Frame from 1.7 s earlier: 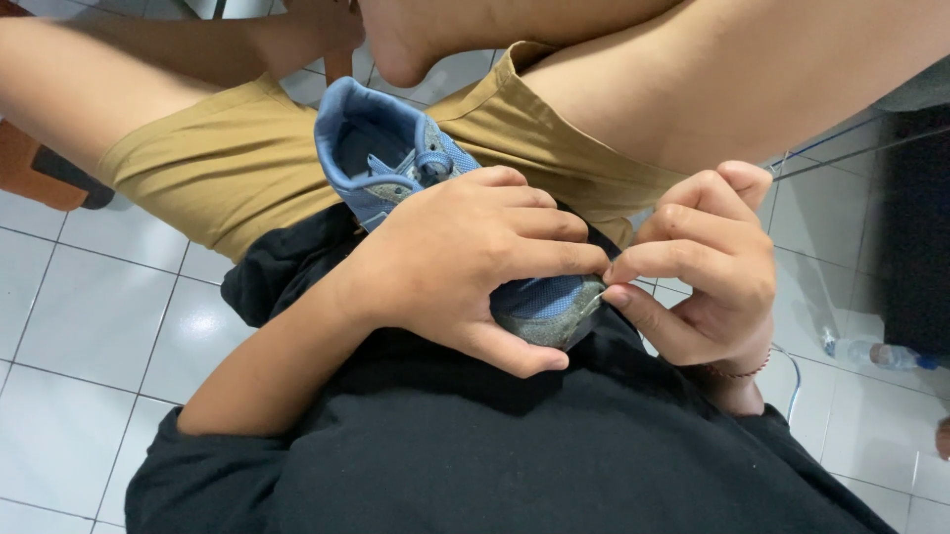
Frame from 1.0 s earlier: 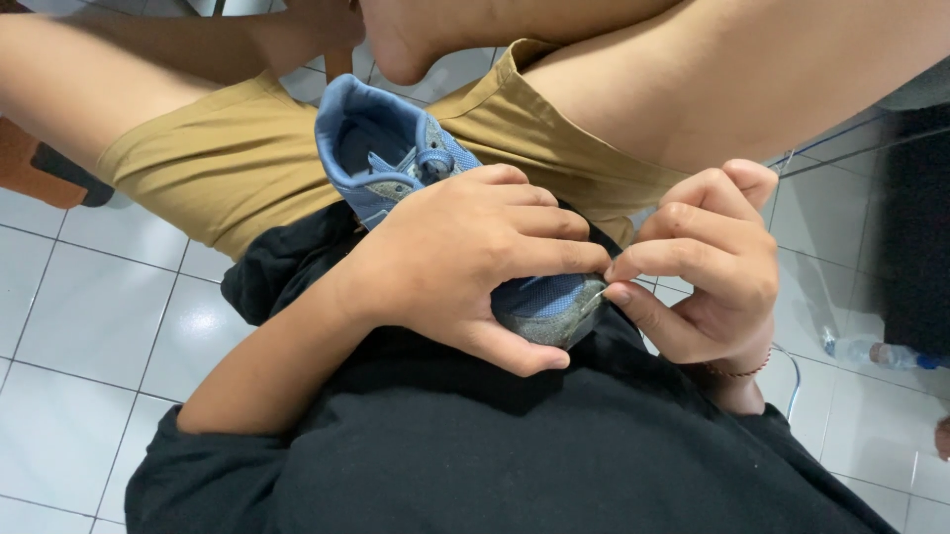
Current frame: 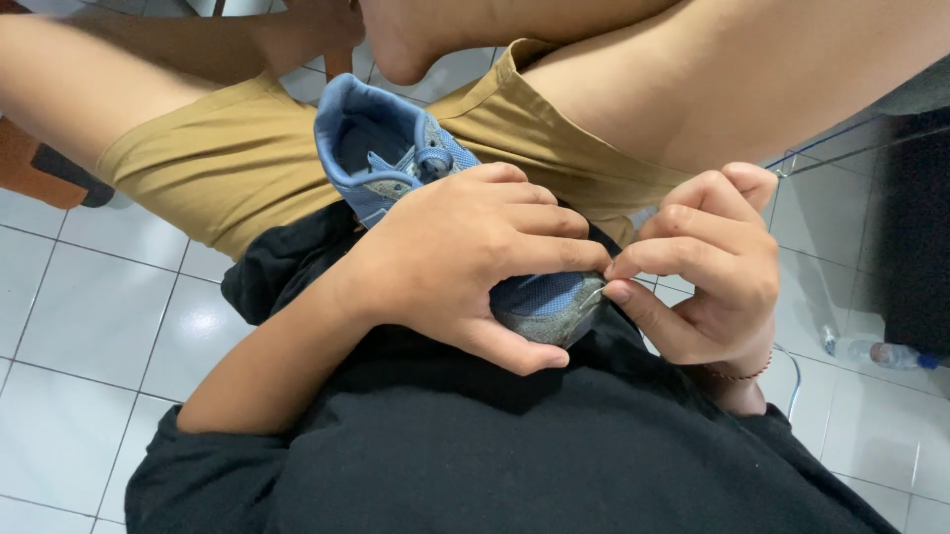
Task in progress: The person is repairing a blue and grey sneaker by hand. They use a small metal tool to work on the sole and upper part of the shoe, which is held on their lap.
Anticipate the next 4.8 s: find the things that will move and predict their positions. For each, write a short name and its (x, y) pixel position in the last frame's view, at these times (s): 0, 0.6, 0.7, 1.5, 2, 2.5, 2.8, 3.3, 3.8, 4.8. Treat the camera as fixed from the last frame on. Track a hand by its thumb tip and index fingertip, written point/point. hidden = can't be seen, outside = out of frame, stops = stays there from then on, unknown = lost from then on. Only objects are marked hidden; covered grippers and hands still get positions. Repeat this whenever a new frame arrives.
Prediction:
right hand: (610, 275)/(620, 278) (612, 278)/(618, 278) (612, 275)/(627, 273) (619, 286)/(625, 280) (616, 286)/(624, 283) (622, 281)/(627, 278) (623, 282)/(627, 277) (620, 293)/(628, 287) (622, 289)/(628, 283) (624, 281)/(629, 276)

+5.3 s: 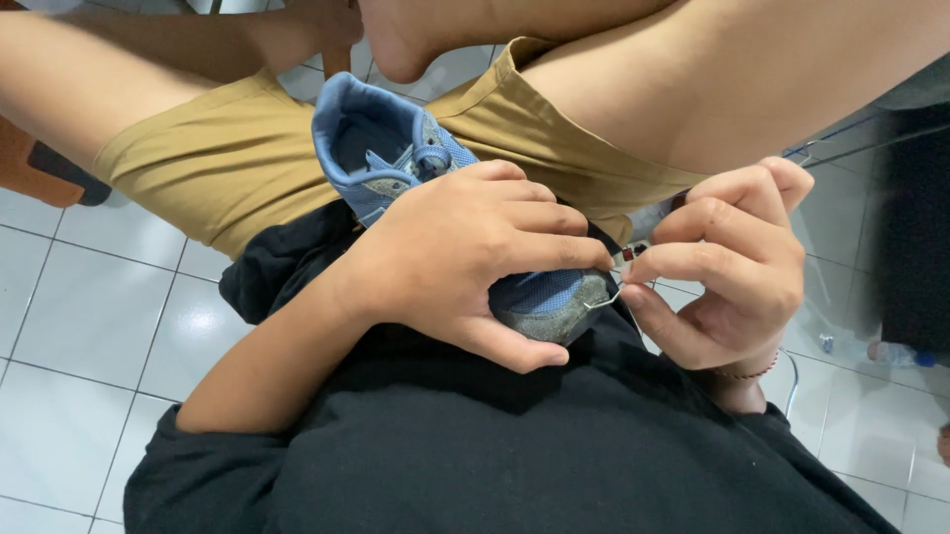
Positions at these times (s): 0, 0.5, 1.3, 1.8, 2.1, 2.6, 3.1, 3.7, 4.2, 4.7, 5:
blue and grey sneaker: (438, 185) (438, 184) (438, 183) (439, 186) (439, 186) (438, 183) (445, 205) (395, 200) (351, 253) (348, 246) (342, 251)
thin metal hooked pick tool: (671, 252) (667, 261) (667, 258) (672, 259) (658, 267) (659, 265) (655, 272) (614, 278) (655, 296) (637, 287) (601, 315)
left hand: (570, 360)/(602, 266) (569, 359)/(601, 261) (572, 356)/(602, 260) (570, 361)/(605, 265) (571, 362)/(600, 266) (569, 359)/(603, 264) (576, 356)/(606, 249) (566, 263)/(551, 141) (562, 298)/(483, 157) (543, 294)/(482, 135) (542, 307)/(484, 139)
right hand: (622, 281)/(632, 273) (623, 291)/(635, 286) (624, 287)/(634, 284) (629, 283)/(640, 285) (608, 296)/(618, 292) (612, 295)/(620, 291) (631, 332)/(605, 249) (573, 267)/(555, 228) (599, 269)/(605, 258) (580, 262)/(578, 245) (520, 307)/(509, 261)

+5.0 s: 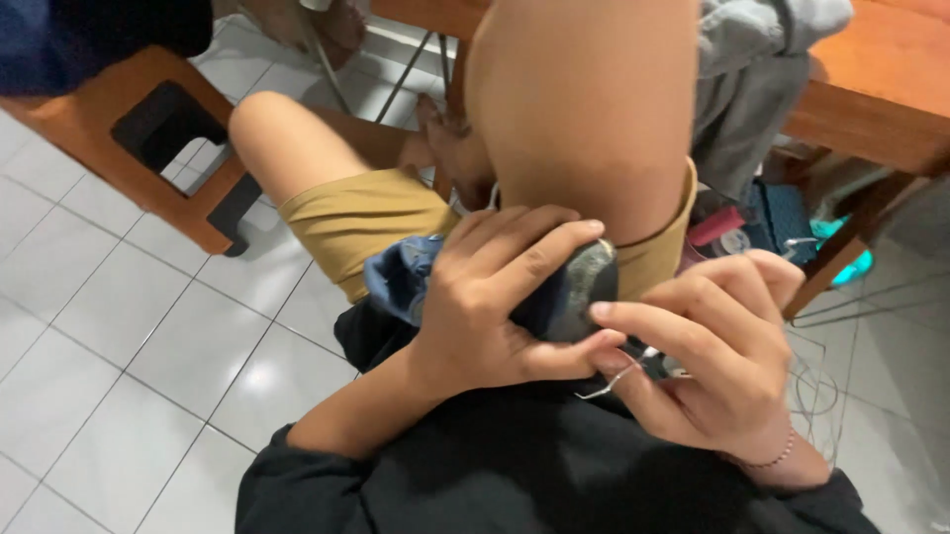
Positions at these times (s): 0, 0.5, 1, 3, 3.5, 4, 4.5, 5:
blue and grey sneaker: (497, 282) (358, 193) (203, 204) outside outside outside outside (489, 86)
thin metal hooked pick tool: (661, 353) (441, 174) (163, 37) hidden hidden hidden outside outside
left hand: (621, 335)/(594, 229) (422, 195)/(354, 110) (168, 86)/(156, 65) outside outside outside outside (551, 14)/(518, 7)
right hand: (602, 340)/(597, 310) (395, 191)/(381, 177) (123, 61)/(152, 79) outside unknown

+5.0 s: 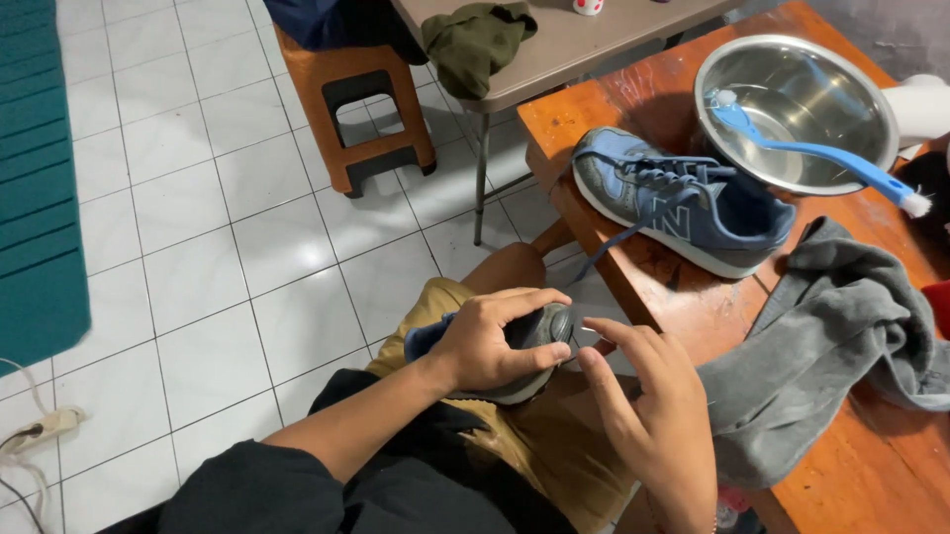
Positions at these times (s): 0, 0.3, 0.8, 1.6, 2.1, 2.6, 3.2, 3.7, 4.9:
blue and grey sneaker: (497, 353) (473, 360) (471, 361) (477, 350) (582, 436) outside outside outside outside
thin metal hooked pick tool: (612, 337) (581, 398) (551, 420) (560, 392) outside outside outside outside outside
left hand: (564, 350)/(569, 304) (533, 355)/(551, 320) (506, 411)/(539, 372) (515, 383)/(551, 366) (611, 497)/(645, 502) outside outside outside outside
right hand: (584, 356)/(587, 328) (545, 411)/(555, 381) (513, 408)/(517, 408) (524, 375)/(529, 387) (620, 493)/(637, 479) outside outside outside outside

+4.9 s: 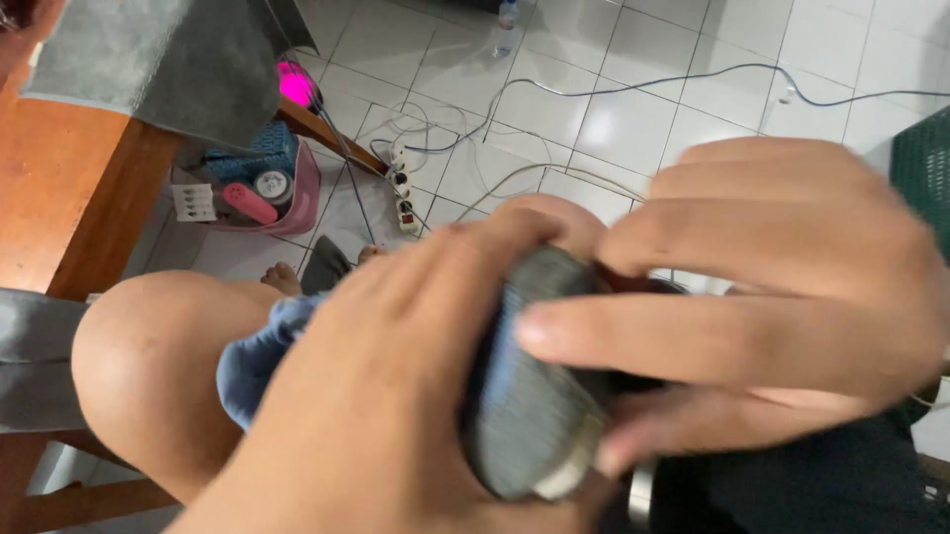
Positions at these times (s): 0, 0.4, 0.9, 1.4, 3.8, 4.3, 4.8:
blue and grey sneaker: (460, 371) (404, 337) (307, 228) (314, 238) (273, 261) (278, 255) (270, 274)
thin metal hooked pick tool: (646, 475) (630, 338) (572, 256) (508, 166) hidden hidden hidden
left hand: (610, 469)/(563, 233) (546, 386)/(518, 263) (420, 250)/(341, 87) (476, 249)/(393, 90) (418, 231)/(304, 169) (424, 226)/(308, 168) (416, 267)/(329, 186)
right hand: (589, 433)/(541, 332) (561, 402)/(530, 355) (409, 213)/(344, 148) (479, 221)/(406, 185) unknown

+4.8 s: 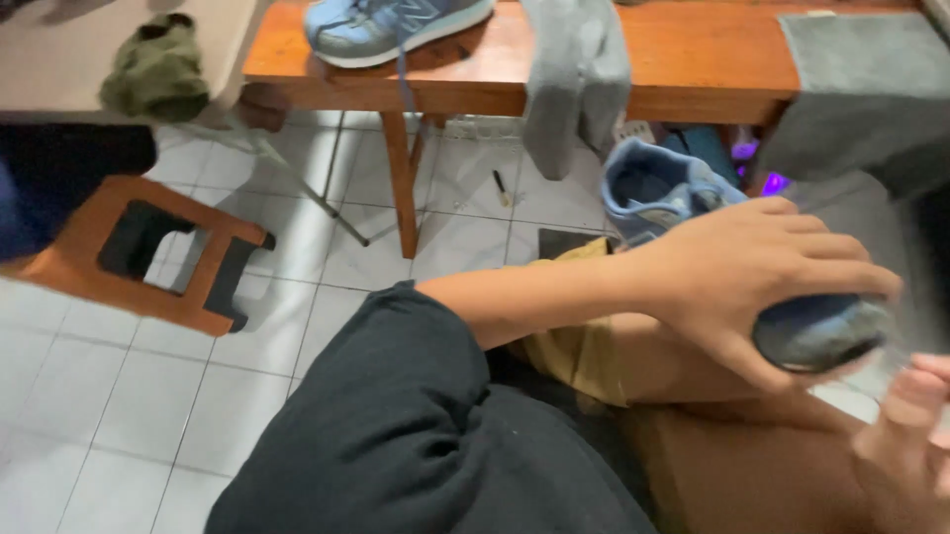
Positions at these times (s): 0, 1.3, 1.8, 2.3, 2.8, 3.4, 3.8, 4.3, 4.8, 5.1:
blue and grey sneaker: (742, 255) (789, 255) (777, 241) (758, 234) (758, 241) (766, 234) (742, 239) stops
left hand: (800, 389)/(895, 297) (884, 397)/(921, 314) (881, 383)/(911, 299) (861, 373)/(903, 298) (856, 394)/(891, 287) (854, 368)/(843, 312) (847, 382)/(815, 332) (850, 380)/(825, 331) stops
right hand: (930, 365)/(915, 373) (901, 391)/(924, 392) (896, 380)/(909, 379) (883, 380)/(904, 379) (890, 383)/(909, 382) (876, 379)/(904, 381) (871, 384)/(901, 385) (877, 387)/(904, 388) (879, 378)/(903, 385) (867, 386)/(894, 389)

